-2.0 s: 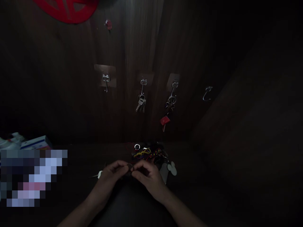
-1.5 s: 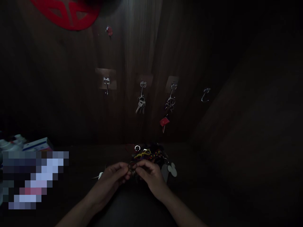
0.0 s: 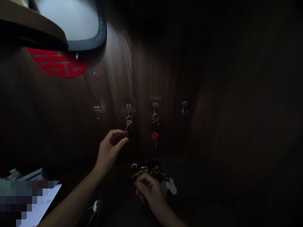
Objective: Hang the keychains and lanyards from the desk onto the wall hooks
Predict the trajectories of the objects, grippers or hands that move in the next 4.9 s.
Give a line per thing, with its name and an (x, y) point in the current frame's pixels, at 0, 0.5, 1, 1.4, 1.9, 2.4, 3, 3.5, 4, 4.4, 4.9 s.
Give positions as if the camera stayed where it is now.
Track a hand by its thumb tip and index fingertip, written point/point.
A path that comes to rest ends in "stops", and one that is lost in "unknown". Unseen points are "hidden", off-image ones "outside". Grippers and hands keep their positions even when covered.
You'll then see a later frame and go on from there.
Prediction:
small bunch of brass keys: (126, 135) (129, 122) (129, 121) (127, 124) stops
bunch of round-headed silver keys: (96, 208) (96, 208) (96, 208) (96, 208) (96, 208) (96, 208) (93, 209) (105, 204) (121, 206) (120, 211) (121, 207)
left hand: (127, 138)/(125, 133) (130, 123)/(127, 119) (128, 121)/(128, 116) (127, 129)/(125, 122) (123, 160)/(125, 155) (105, 185)/(109, 181) (90, 210)/(100, 195) (101, 204)/(109, 198) (114, 206)/(118, 207) (116, 205)/(120, 207) (120, 208)/(122, 201)
right hand: (137, 181)/(136, 187) (135, 181)/(135, 188) (134, 182)/(135, 188) (133, 183)/(134, 189) (131, 185)/(132, 191) (128, 187)/(130, 193) (125, 198)/(125, 204) (124, 200)/(123, 206) (127, 200)/(121, 201) (124, 207)/(123, 208) (126, 200)/(122, 204)

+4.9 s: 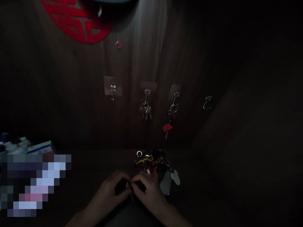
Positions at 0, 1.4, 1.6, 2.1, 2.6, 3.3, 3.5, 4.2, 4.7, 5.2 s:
bunch of round-headed silver keys: (129, 189) (135, 188) (135, 174) (130, 122) (147, 109) (141, 111) (145, 112) stops
left hand: (128, 190)/(131, 184) (133, 184)/(134, 189) (133, 169)/(130, 177) (133, 115)/(133, 113) (151, 103)/(150, 98) (141, 118)/(139, 110) (138, 127)/(143, 123) (113, 170)/(118, 172) (115, 176)/(120, 179) (118, 182)/(122, 183)
right hand: (134, 184)/(131, 186) (138, 183)/(136, 184) (146, 176)/(142, 177) (147, 175)/(143, 175) (146, 177)/(142, 178) (145, 178)/(140, 180) (144, 178)/(139, 181) (152, 169)/(148, 171) (161, 160)/(157, 158) (172, 157)/(166, 153)

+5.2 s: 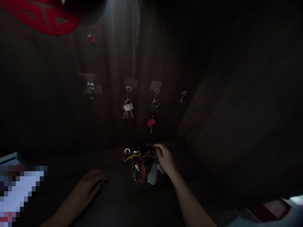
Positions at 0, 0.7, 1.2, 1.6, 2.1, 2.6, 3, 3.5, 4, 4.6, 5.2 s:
black strap keychain with ring and single key: hidden (115, 150) (115, 150) (115, 150) (113, 150) (119, 154) (119, 156) (115, 173) (127, 183) (107, 157) (91, 100)
black key bunch with blue fob: hidden hidden (123, 161) (130, 160) stops
yellow cord lanyard with keys: (133, 160) (133, 160) (113, 185) (100, 182) (94, 182) stops
dark beaded lanyard: (148, 155) (135, 166) (122, 176) (124, 175) stops
brown strap with brass key: (142, 174) (142, 174) (127, 195) (129, 193) stops
gray fob keychain with mouse-shaped tag: (154, 174) (149, 184) (143, 197) (146, 194) stops
left hand: (104, 183)/(109, 183) (111, 187)/(119, 178) (109, 195)/(123, 181) (105, 183)/(110, 178) (110, 155)/(115, 151) (116, 155)/(118, 156) (122, 158)/(124, 161) (114, 170)/(115, 177) (127, 190)/(129, 184) (107, 161)/(108, 159) (95, 104)/(93, 104)
right hand: (157, 149)/(152, 147) (137, 167)/(134, 155) (128, 181)/(122, 171) (134, 170)/(132, 172) (140, 160)/(138, 163) (141, 160)/(139, 164) (133, 165)/(129, 163) (128, 173)/(124, 164) (130, 183)/(126, 178) (137, 165)/(134, 168) (131, 173)/(128, 178)

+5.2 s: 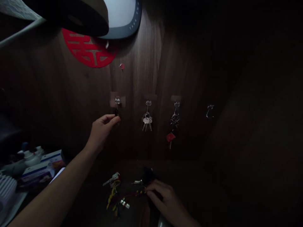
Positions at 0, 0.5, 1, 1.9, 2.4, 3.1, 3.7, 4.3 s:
black strap keychain with ring and single key: (117, 114) (117, 119) stops
black-headed car key on ring: hidden hidden hidden hidden hidden (160, 174) (148, 187) (138, 201)
dark beaded lanyard: (138, 193) (138, 193) (138, 193) (142, 203) (126, 213) (121, 199) (122, 202) (122, 208)
left hand: (120, 117)/(118, 117) (119, 121)/(118, 122) (121, 145)/(120, 143) (129, 212)/(140, 213) (111, 208)/(121, 215) (111, 190)/(115, 198) (131, 201)/(133, 202) (139, 210)/(143, 200)
right hand: (148, 192)/(145, 196) (149, 190)/(146, 194) (156, 179)/(153, 183) (162, 175)/(158, 175) (160, 187)/(154, 185) (167, 170)/(167, 172) (153, 182)/(153, 184) (141, 200)/(140, 202)

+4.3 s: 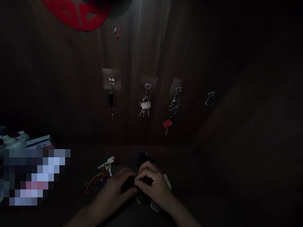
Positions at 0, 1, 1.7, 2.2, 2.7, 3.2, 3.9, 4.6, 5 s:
black-headed car key on ring: (134, 182) (119, 157) (138, 171) (139, 182) (117, 142) (109, 106) (111, 111) (112, 114) (112, 114)
left hand: (135, 189)/(139, 181) (117, 153)/(122, 153) (136, 172)/(140, 171) (138, 181)/(141, 184) (117, 137)/(117, 142) (108, 99)/(109, 103) (111, 103)/(112, 107) (110, 128)/(111, 127) (119, 154)/(121, 154)
right hand: (136, 181)/(135, 182) (144, 165)/(142, 168) (148, 167)/(147, 167) (142, 176)/(140, 174) (147, 168)/(144, 168) (145, 167)/(142, 170) (142, 169)/(140, 172) (147, 165)/(145, 168) (152, 160)/(149, 163)

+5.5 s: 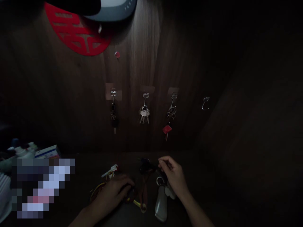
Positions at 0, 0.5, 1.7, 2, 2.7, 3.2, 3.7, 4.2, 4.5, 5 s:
black key bunch with blue fob: (147, 166) (148, 166) (127, 175) (131, 175) (133, 176) (136, 172) (137, 175) (136, 181) (135, 181) (135, 189)
left hand: (130, 186)/(135, 189) (127, 193)/(136, 200) (131, 179)/(131, 163) (134, 177)/(138, 171) (131, 176)/(135, 168) (133, 178)/(135, 166) (132, 176)/(137, 167) (135, 181)/(133, 178) (133, 177)/(130, 180) (134, 178)/(134, 186)
right hand: (160, 159)/(158, 162) (160, 163)/(155, 161) (151, 177)/(137, 165) (149, 174)/(139, 164) (137, 179)/(135, 167) (145, 170)/(143, 169) (144, 171)/(140, 163) (140, 178)/(135, 169) (134, 192)/(131, 170) (138, 186)/(135, 186)

